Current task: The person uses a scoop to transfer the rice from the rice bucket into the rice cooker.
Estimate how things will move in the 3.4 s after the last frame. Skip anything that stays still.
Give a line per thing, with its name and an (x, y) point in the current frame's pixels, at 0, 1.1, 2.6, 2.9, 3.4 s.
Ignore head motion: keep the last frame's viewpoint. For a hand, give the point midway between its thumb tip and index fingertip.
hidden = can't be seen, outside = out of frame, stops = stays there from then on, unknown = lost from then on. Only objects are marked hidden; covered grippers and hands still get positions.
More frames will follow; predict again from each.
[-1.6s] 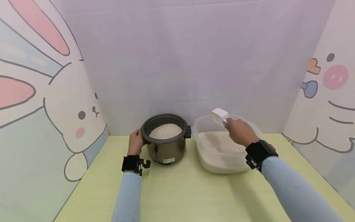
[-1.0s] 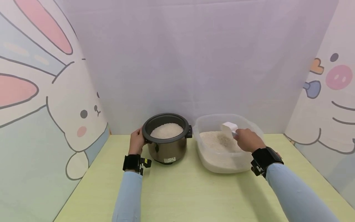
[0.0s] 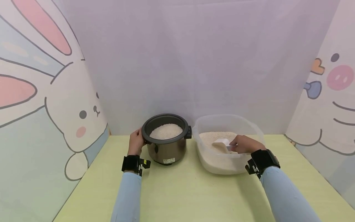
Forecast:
white plastic scoop: (224, 145) (220, 149) (220, 132) (218, 121) (202, 111)
right hand: (232, 150) (229, 150) (234, 134) (229, 124) (210, 115)

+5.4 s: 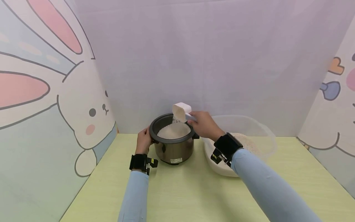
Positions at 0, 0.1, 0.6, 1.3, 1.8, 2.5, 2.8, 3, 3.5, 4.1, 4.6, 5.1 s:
white plastic scoop: (184, 113) (182, 113) (180, 113) (179, 116) (200, 112) (243, 128) (244, 132) (243, 136) (241, 141) (232, 145) (230, 148) (230, 149)
right hand: (189, 119) (188, 119) (187, 121) (188, 123) (208, 120) (249, 139) (253, 142) (252, 144) (249, 148) (241, 149) (241, 153) (238, 154)

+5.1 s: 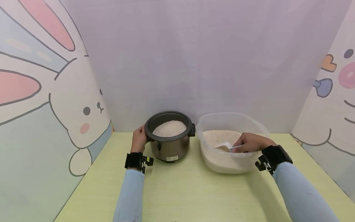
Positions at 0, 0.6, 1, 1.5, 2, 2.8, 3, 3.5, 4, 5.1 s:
white plastic scoop: (226, 147) (225, 149) (224, 146) (223, 142) (224, 135) (213, 108) (206, 106) (192, 105) (189, 104) (187, 103)
right hand: (234, 151) (237, 153) (236, 148) (236, 142) (239, 136) (223, 110) (216, 108) (200, 111) (196, 109) (192, 108)

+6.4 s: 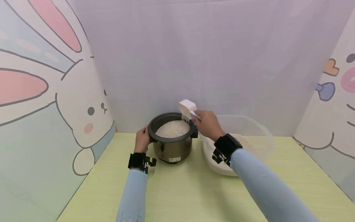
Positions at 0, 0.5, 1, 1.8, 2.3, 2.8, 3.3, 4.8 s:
white plastic scoop: (189, 109) (189, 111) (188, 108) (185, 110) (186, 110) (198, 122) (197, 145) (195, 164)
right hand: (194, 116) (193, 118) (194, 117) (192, 119) (193, 119) (204, 131) (197, 156) (196, 170)

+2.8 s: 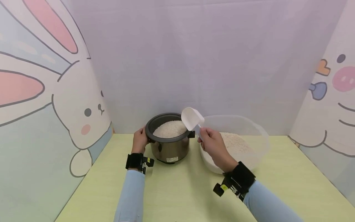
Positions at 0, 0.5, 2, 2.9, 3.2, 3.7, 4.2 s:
white plastic scoop: (194, 122) (194, 145) (192, 163) (194, 165) stops
right hand: (201, 131) (194, 156) (193, 169) (190, 170) (192, 168) (199, 165) (208, 166)

